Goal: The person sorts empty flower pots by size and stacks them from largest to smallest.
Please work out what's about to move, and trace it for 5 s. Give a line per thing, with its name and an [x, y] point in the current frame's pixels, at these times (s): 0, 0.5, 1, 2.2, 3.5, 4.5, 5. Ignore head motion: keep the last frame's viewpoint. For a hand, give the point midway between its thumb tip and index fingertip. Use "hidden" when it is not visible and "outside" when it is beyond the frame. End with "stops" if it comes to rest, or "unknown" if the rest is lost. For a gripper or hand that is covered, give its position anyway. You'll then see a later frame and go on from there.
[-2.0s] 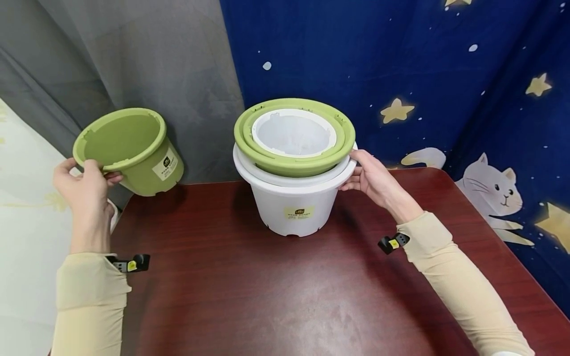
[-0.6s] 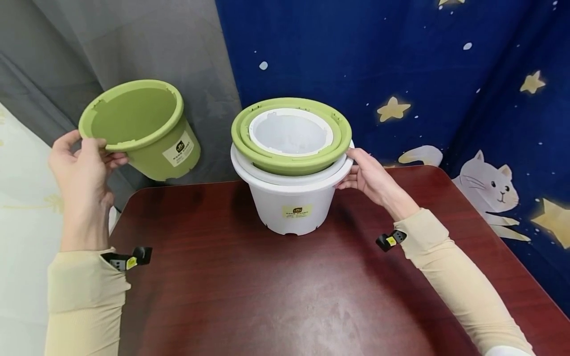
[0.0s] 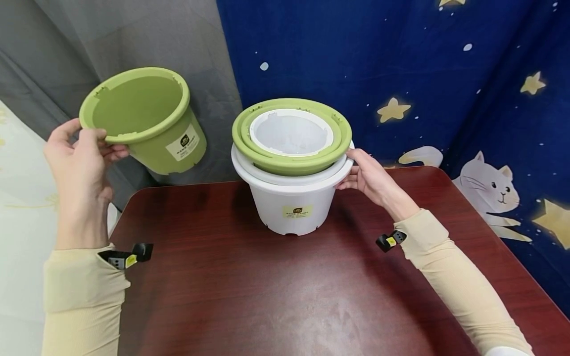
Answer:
small green flower pot: [146, 121] [150, 106] [154, 90] [181, 71] [230, 62] [257, 71] [266, 78]
left hand: [92, 124] [94, 112] [91, 102] [107, 74] [162, 59] [195, 66] [208, 74]

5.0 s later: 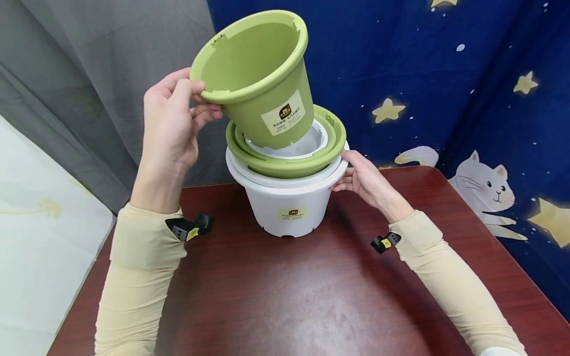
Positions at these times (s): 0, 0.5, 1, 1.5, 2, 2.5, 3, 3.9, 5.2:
small green flower pot: [259, 80] [266, 92] [271, 99] [277, 106] [280, 110] [282, 112] [288, 124] [289, 128] [286, 129]
left hand: [201, 77] [215, 86] [222, 91] [233, 97] [236, 97] [240, 97] [251, 108] [255, 121] [253, 127]

